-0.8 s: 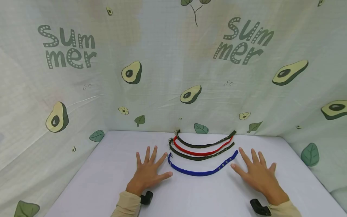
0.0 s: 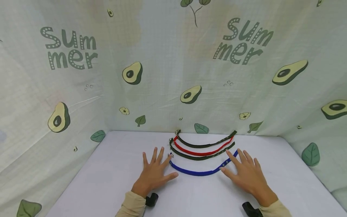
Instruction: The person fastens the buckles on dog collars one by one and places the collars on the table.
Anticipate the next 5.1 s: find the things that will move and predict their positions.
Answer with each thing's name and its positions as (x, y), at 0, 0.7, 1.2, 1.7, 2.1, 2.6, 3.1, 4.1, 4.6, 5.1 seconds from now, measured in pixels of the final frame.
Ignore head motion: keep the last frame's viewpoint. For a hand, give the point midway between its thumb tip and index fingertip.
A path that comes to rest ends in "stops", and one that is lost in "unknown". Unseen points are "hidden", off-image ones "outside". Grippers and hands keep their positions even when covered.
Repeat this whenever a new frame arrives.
blue dog collar: (201, 174) (201, 174) (201, 174) (201, 174) (202, 174) (201, 175) (204, 178) (200, 183) (198, 189) (197, 190)
left hand: (175, 167) (173, 161) (174, 158) (172, 159) (171, 160) (169, 159) (175, 151) (179, 146) (182, 146) (183, 145)
right hand: (227, 163) (231, 160) (231, 157) (231, 157) (229, 159) (231, 161) (231, 158) (221, 151) (210, 154) (208, 156)

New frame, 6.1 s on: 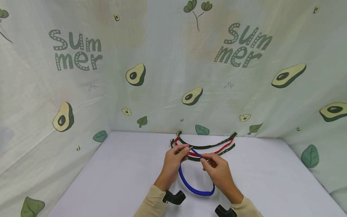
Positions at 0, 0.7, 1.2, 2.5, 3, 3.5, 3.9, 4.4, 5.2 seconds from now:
blue dog collar: (201, 193) (202, 192) (203, 189) (202, 187) (201, 185) (202, 188) (203, 191) (202, 189) (201, 187)
left hand: (190, 148) (193, 151) (197, 152) (195, 149) (193, 148) (204, 157) stops
right hand: (202, 160) (202, 160) (202, 158) (201, 159) (203, 159) (207, 155) (212, 150) (217, 146) (212, 153)

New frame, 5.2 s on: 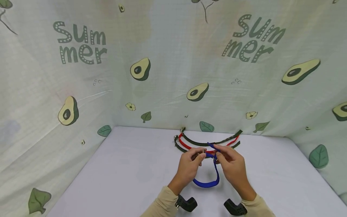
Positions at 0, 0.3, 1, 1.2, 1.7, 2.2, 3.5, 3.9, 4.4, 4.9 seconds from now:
left hand: (208, 154) (208, 154) (207, 153) (207, 153) (204, 151) (205, 152) (204, 152) (203, 150) (197, 147) (197, 147)
right hand: (218, 151) (219, 153) (217, 154) (215, 154) (214, 154) (213, 154) (209, 156) stops

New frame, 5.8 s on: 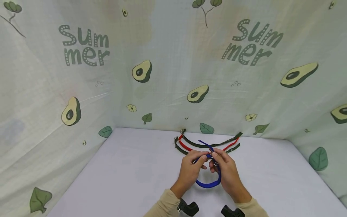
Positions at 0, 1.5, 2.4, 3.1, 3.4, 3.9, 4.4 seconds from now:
blue dog collar: (207, 186) (206, 187) (206, 186) (203, 187) (202, 186) (201, 190) (201, 182)
left hand: (210, 157) (206, 156) (204, 158) (204, 161) (205, 161) (205, 162) (205, 155)
right hand: (214, 153) (209, 157) (212, 158) (213, 162) (211, 159) (211, 159) (211, 152)

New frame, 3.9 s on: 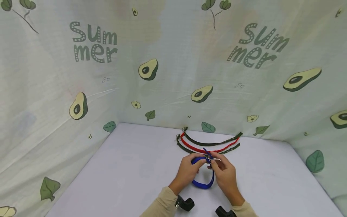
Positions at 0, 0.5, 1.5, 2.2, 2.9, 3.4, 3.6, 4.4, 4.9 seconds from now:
blue dog collar: (203, 186) (203, 179) (203, 176) (202, 174) (200, 175) (200, 175) (201, 176) (202, 183) (201, 181)
left hand: (208, 160) (208, 153) (207, 151) (206, 149) (206, 150) (203, 150) (203, 149) (203, 154) (201, 152)
right hand: (213, 157) (213, 150) (212, 151) (214, 150) (211, 151) (207, 153) stops

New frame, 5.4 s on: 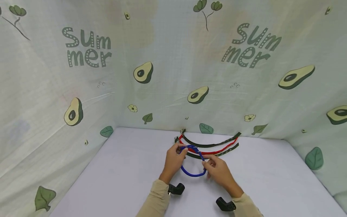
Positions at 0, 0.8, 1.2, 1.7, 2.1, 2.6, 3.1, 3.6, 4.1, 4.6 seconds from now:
blue dog collar: (193, 175) (186, 175) (183, 173) (177, 172) (176, 172) (171, 171) stops
left hand: (189, 149) (178, 156) (174, 156) (167, 157) (166, 157) (162, 156) (159, 157) (160, 151) (181, 154) (190, 156)
right hand: (203, 162) (199, 162) (196, 161) (189, 160) (188, 160) (186, 159) (186, 160) (189, 159) (202, 156) (218, 155)

